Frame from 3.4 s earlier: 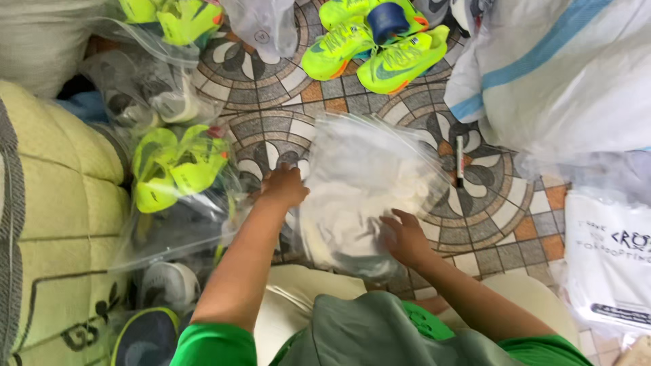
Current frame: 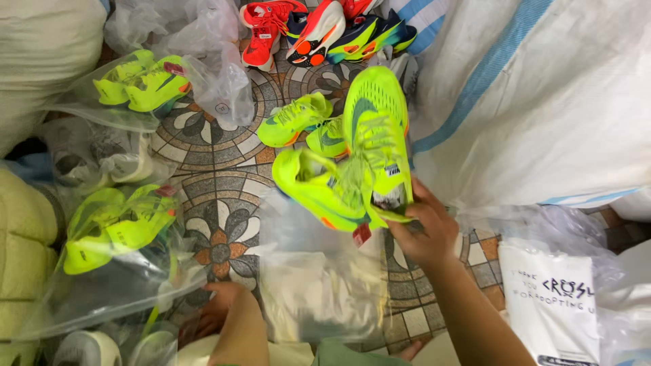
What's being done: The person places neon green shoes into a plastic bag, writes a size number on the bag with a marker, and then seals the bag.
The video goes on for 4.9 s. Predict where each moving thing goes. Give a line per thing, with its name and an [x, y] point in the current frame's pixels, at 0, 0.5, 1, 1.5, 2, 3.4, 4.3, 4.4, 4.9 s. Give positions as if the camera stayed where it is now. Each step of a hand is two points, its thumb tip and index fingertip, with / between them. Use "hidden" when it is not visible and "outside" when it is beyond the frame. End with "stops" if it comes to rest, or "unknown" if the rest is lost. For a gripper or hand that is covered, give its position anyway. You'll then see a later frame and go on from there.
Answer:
neon green running shoe: [317, 190] outside [316, 321] [304, 291] [350, 275] [337, 274] [329, 275] stops
neon green running shoe with tag: [378, 144] [392, 295] [423, 298] [335, 273] [368, 254] [391, 264] [373, 273] [364, 273] [361, 260]
left hand: [196, 289]/[187, 328] [308, 324]/[343, 333] [317, 343]/[310, 301] [296, 296]/[292, 285] [361, 267]/[333, 246] [354, 326]/[359, 299] [356, 311]/[352, 304] [352, 311]/[351, 303] [352, 313]/[350, 299]
right hand: [385, 213]/[406, 217] outside outside [341, 330]/[343, 311] [357, 323]/[375, 275] [421, 266]/[420, 246] [371, 301]/[382, 312] [355, 308]/[367, 317] [364, 316]/[370, 320]

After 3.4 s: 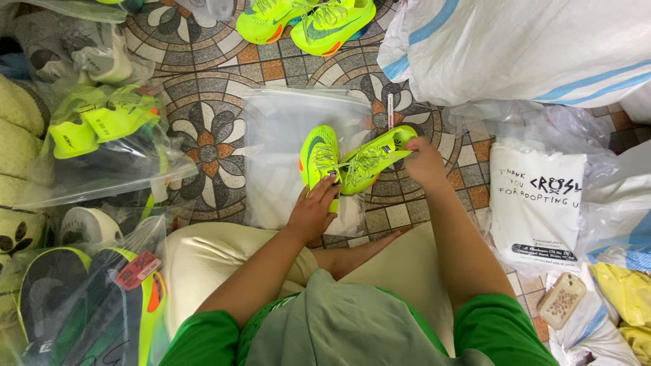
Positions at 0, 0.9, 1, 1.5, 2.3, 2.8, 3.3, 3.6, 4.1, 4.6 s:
neon green running shoe: [320, 166] [312, 163] [307, 167] [309, 169] [310, 174] [309, 148] [307, 143] [306, 143] [307, 173] [305, 174]
neon green running shoe with tag: [376, 160] [355, 170] [346, 172] [346, 162] [350, 161] [359, 131] [351, 134] [351, 134] [345, 164] [344, 156]
left hand: [338, 217]/[343, 192] [339, 201]/[335, 194] [336, 203]/[334, 195] [336, 206]/[335, 192] [329, 200]/[302, 193] [317, 198]/[291, 159] [316, 193]/[291, 155] [313, 190]/[290, 158] [307, 191]/[297, 187] [283, 170]/[277, 180]
right hand: [405, 159]/[406, 142] [354, 192]/[365, 202] [339, 200]/[351, 209] [349, 209]/[354, 213] [347, 193]/[369, 184] [357, 194]/[374, 159] [351, 197]/[368, 156] [347, 198]/[366, 161] [340, 193]/[362, 176] [359, 151]/[355, 137]

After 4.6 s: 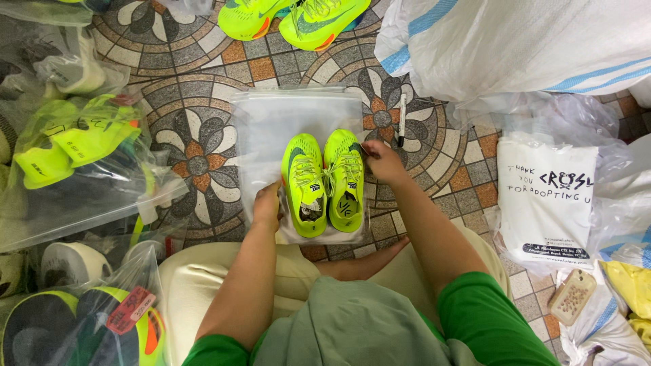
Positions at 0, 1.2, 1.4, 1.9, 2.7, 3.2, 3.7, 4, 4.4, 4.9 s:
neon green running shoe: [304, 183] [303, 183] [305, 181] [310, 179] [323, 187] [321, 185] [320, 181] stops
left hand: [281, 182]/[274, 190] [287, 183]/[278, 189] [287, 182]/[279, 188] [314, 190]/[294, 192] [329, 209]/[325, 213] [340, 220]/[329, 221] [328, 215]/[321, 220] [330, 218]/[317, 211] [331, 214]/[315, 201] [336, 220]/[311, 178]
right hand: [362, 158]/[356, 142] [397, 146]/[399, 142] [352, 189]/[349, 179] [327, 233]/[326, 211] [345, 204]/[327, 180] [335, 190]/[328, 178] [329, 180]/[327, 180] [330, 185]/[331, 186] [333, 203]/[321, 173] [315, 205]/[330, 185]

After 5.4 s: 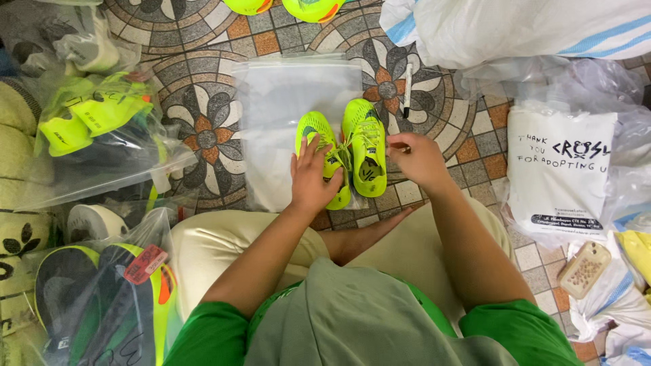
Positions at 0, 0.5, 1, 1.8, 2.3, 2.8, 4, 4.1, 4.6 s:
neon green running shoe: [320, 158] [313, 157] [313, 157] [313, 157] [313, 157] [313, 157] [313, 157] [313, 157] [305, 176]
neon green running shoe with tag: [365, 147] [365, 146] [361, 150] [356, 155] [353, 153] [355, 153] [348, 160] stops
left hand: [339, 175]/[331, 151] [365, 169]/[352, 154] [359, 173]/[348, 125] [363, 168]/[339, 138] [368, 160]/[340, 140] [366, 165]/[340, 143] [363, 125]/[327, 131] [363, 123]/[331, 138] [336, 130]/[309, 118]
right hand: [390, 153]/[384, 143] [372, 169]/[377, 145] [370, 174]/[368, 139] [366, 147]/[368, 127] [358, 147]/[354, 129] [349, 144]/[353, 126] [341, 168]/[359, 145] [342, 167]/[360, 145] [341, 177]/[363, 143]

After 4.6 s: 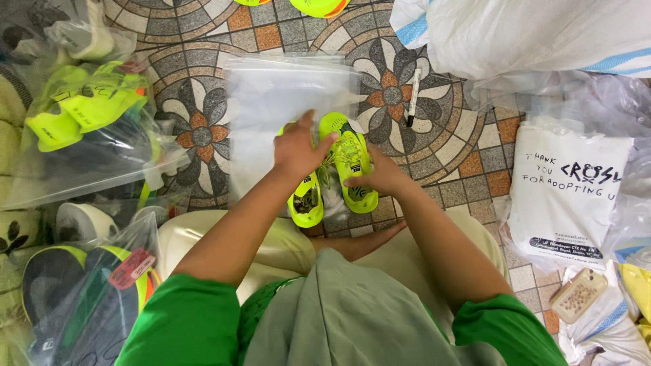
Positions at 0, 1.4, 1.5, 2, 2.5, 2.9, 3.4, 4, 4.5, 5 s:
neon green running shoe: [302, 181] [374, 159] [375, 160] [379, 154] stops
neon green running shoe with tag: [349, 162] [417, 158] [418, 159] [422, 157] stops
white marker pen: [414, 97] [414, 97] [414, 97] [414, 97] [414, 97] [414, 97] [414, 97] [414, 65] [333, 183] [354, 180]
black marker cap: [410, 121] hidden hidden hidden hidden hidden hidden hidden [335, 158] [356, 155]
left hand: [336, 137]/[310, 120] [384, 192]/[352, 159] [383, 196]/[351, 162] [333, 210]/[299, 164] [330, 211]/[297, 160] [331, 208]/[296, 157] [331, 207]/[297, 156] [339, 204]/[298, 158] [316, 182]/[296, 155] [308, 199]/[295, 170]
right hand: [338, 187]/[365, 149] [432, 196]/[435, 162] [431, 191]/[439, 158] [439, 110]/[447, 127] [451, 123]/[454, 115] [447, 134]/[453, 136] [490, 117]/[481, 104] [409, 88]/[420, 89] [344, 194]/[335, 182] [362, 187]/[355, 177]

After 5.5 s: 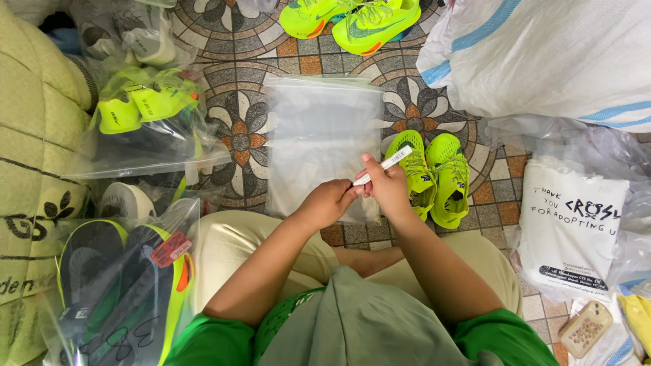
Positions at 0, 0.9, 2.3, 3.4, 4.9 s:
white marker pen: [384, 166] [372, 129] [355, 148] [327, 160] [343, 160]
black marker cap: [352, 184] [348, 162] [300, 154] stops
left hand: [360, 191]/[352, 201] [343, 156]/[337, 179] [307, 183]/[296, 161] stops
right hand: [364, 162]/[359, 180] [360, 118]/[353, 145] [334, 149]/[339, 146] [311, 154]/[314, 151] [330, 155]/[333, 154]

